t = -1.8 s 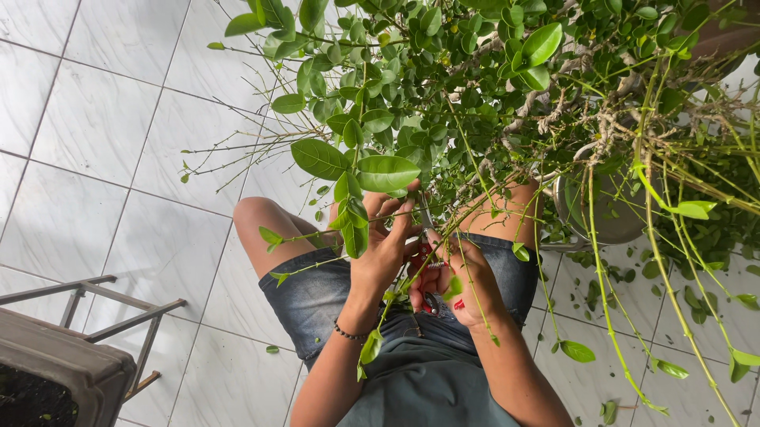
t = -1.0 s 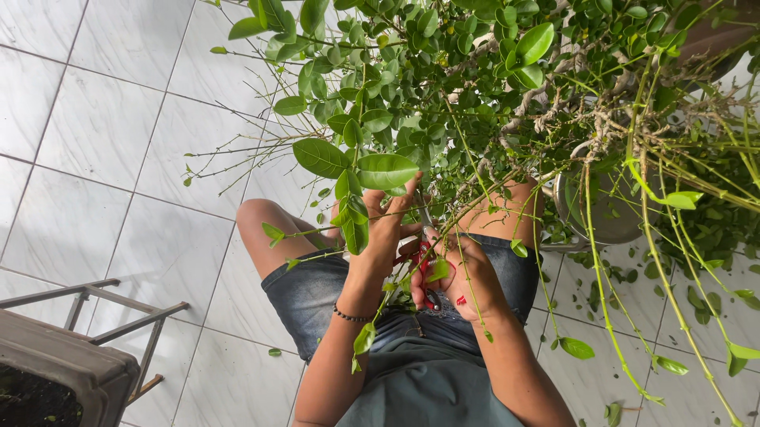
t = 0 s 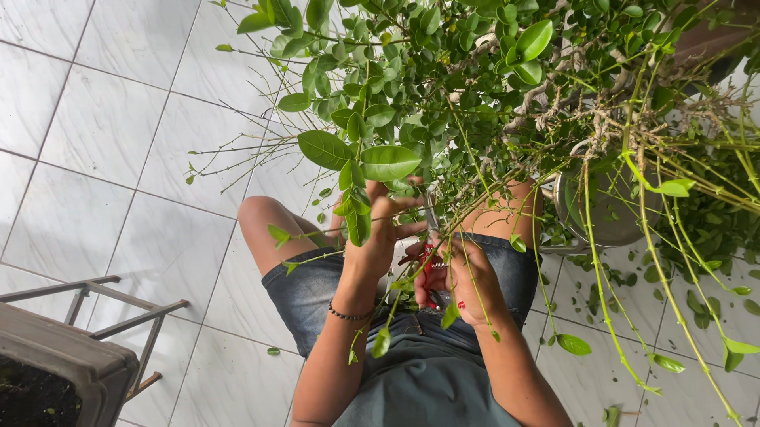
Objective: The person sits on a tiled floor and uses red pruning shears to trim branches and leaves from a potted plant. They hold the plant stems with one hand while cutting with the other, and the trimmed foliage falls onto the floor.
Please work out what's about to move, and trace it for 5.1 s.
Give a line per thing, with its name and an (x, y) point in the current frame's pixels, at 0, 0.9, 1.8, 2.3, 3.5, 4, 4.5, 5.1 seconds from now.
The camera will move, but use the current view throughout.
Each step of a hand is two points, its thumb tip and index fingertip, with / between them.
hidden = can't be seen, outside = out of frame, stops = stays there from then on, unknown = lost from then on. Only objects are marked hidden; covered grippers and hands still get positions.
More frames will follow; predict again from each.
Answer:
left hand: (396, 193)/(400, 166) (405, 186)/(404, 178) (407, 191)/(409, 178) (414, 192)/(415, 177) (426, 196)/(411, 168) (415, 197)/(406, 171) (401, 197)/(409, 182) (400, 191)/(406, 179)
right hand: (433, 236)/(424, 258) (424, 235)/(408, 252) (424, 236)/(417, 267) (428, 237)/(422, 269) (438, 240)/(424, 266) (433, 240)/(425, 274) (425, 246)/(417, 264) (426, 245)/(421, 271)

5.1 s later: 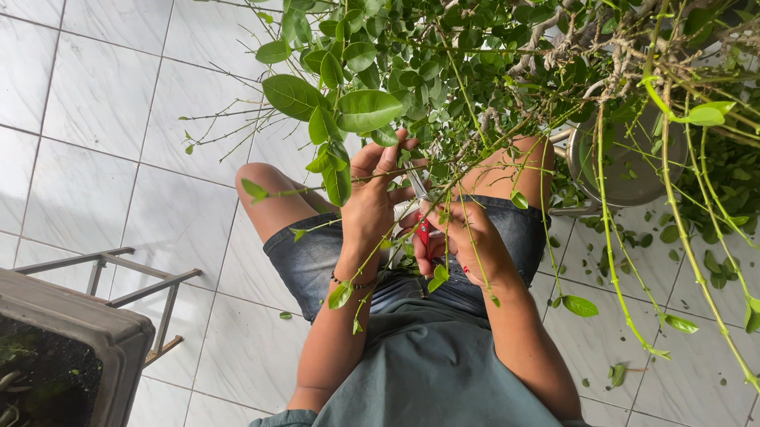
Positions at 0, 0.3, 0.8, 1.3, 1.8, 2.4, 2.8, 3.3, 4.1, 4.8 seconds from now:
red pruning shears: (424, 221) (423, 218) (425, 217) (426, 220) (427, 222) (430, 229) (428, 230) (432, 227) (492, 268) (458, 191)
left hand: (394, 148)/(402, 136) (394, 149)/(402, 137) (395, 148)/(401, 134) (396, 152)/(406, 151) (396, 151)/(403, 152) (403, 153)/(413, 149) (402, 153)/(412, 148) (407, 151)/(417, 148) (379, 148)/(404, 116) (434, 155)/(432, 130)
right hand: (423, 205)/(418, 233) (422, 201)/(416, 229) (425, 202)/(416, 231) (425, 205)/(420, 233) (424, 205)/(423, 241) (433, 205)/(417, 234) (437, 208)/(411, 229) (441, 207)/(412, 222) (492, 257)/(475, 278) (455, 191)/(451, 211)

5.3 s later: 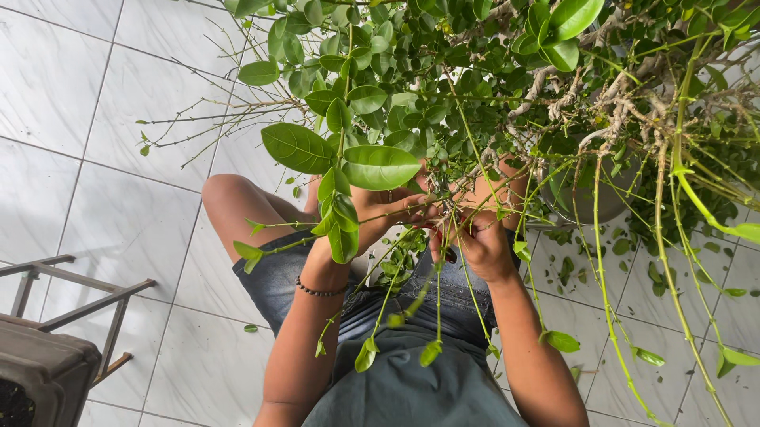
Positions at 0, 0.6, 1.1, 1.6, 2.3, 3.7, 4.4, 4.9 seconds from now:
red pruning shears: (446, 225) (445, 226) (450, 231) (468, 230) (463, 231) (454, 235) (471, 267) (507, 287)
right hand: (440, 224)/(430, 229) (443, 222)/(428, 225) (443, 228)/(436, 240) (438, 230)/(442, 256) (441, 227)/(444, 258) (434, 230)/(439, 252) (472, 258)/(466, 278) (516, 279)/(488, 298)

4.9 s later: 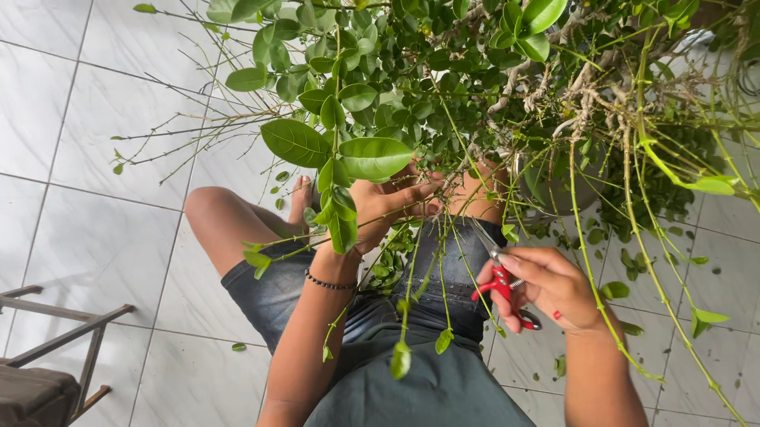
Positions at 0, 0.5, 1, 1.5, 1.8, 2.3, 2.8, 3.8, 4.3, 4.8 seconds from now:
red pruning shears: (500, 270) (470, 243) (475, 246) (469, 253) (485, 278) (483, 277) (463, 249) (458, 241) (465, 235) (463, 232)
right hand: (508, 262)/(483, 282) (480, 233)/(454, 252) (489, 227)/(460, 251) (484, 238)/(447, 261) (497, 263)/(462, 292) (491, 260)/(461, 292) (473, 236)/(446, 253) (463, 228)/(441, 243) (467, 220)/(454, 242) (460, 215)/(453, 238)

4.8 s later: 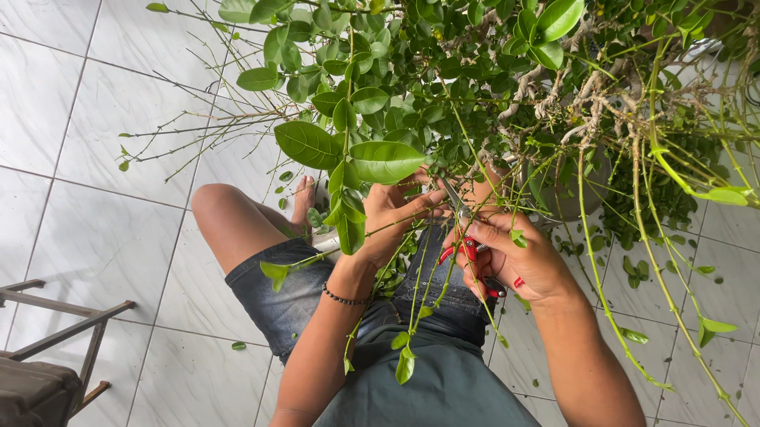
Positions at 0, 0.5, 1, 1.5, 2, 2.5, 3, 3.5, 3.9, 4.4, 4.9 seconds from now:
red pruning shears: (468, 238) (477, 231) (481, 231) (481, 228) (481, 225) (480, 225) (478, 226) (477, 226) (473, 234) (470, 233) (477, 229)
right hand: (465, 221)/(458, 244) (468, 228)/(473, 255) (464, 228)/(477, 273) (465, 227)/(476, 268) (465, 224)/(478, 269) (467, 226)/(477, 267) (466, 226)/(477, 263) (465, 224)/(479, 253) (467, 221)/(462, 252) (466, 222)/(463, 257) (464, 227)/(476, 269)

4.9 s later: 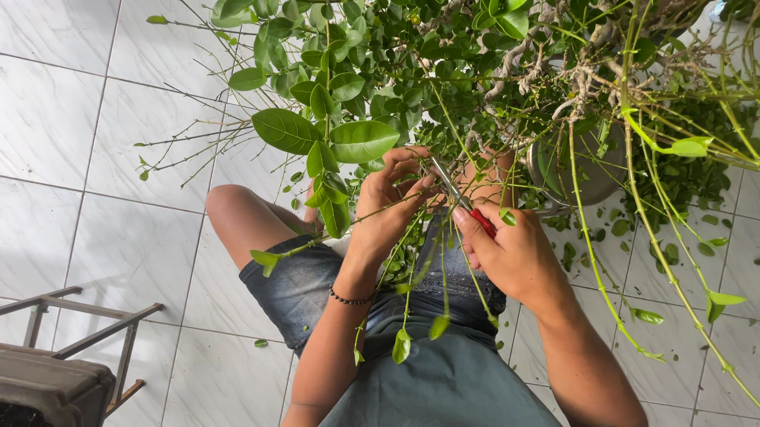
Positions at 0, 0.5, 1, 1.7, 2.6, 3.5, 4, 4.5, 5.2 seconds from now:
red pruning shears: (470, 212) (468, 214) (469, 220) (464, 220) (465, 221) (483, 260) (476, 194) (463, 187) (466, 173)
left hand: (431, 177)/(424, 155) (434, 181)/(430, 163) (432, 180)/(423, 155) (432, 179)/(422, 161) (432, 179)/(426, 166) (380, 129)/(408, 108) (424, 122)/(427, 128) (435, 124)/(432, 130) (437, 127)/(435, 134)
right hand: (457, 211)/(472, 252) (458, 213)/(478, 238) (454, 214)/(468, 256) (460, 207)/(469, 247) (462, 206)/(469, 242) (472, 264)/(475, 258) (466, 185)/(482, 150) (450, 185)/(463, 156) (456, 168)/(471, 140)

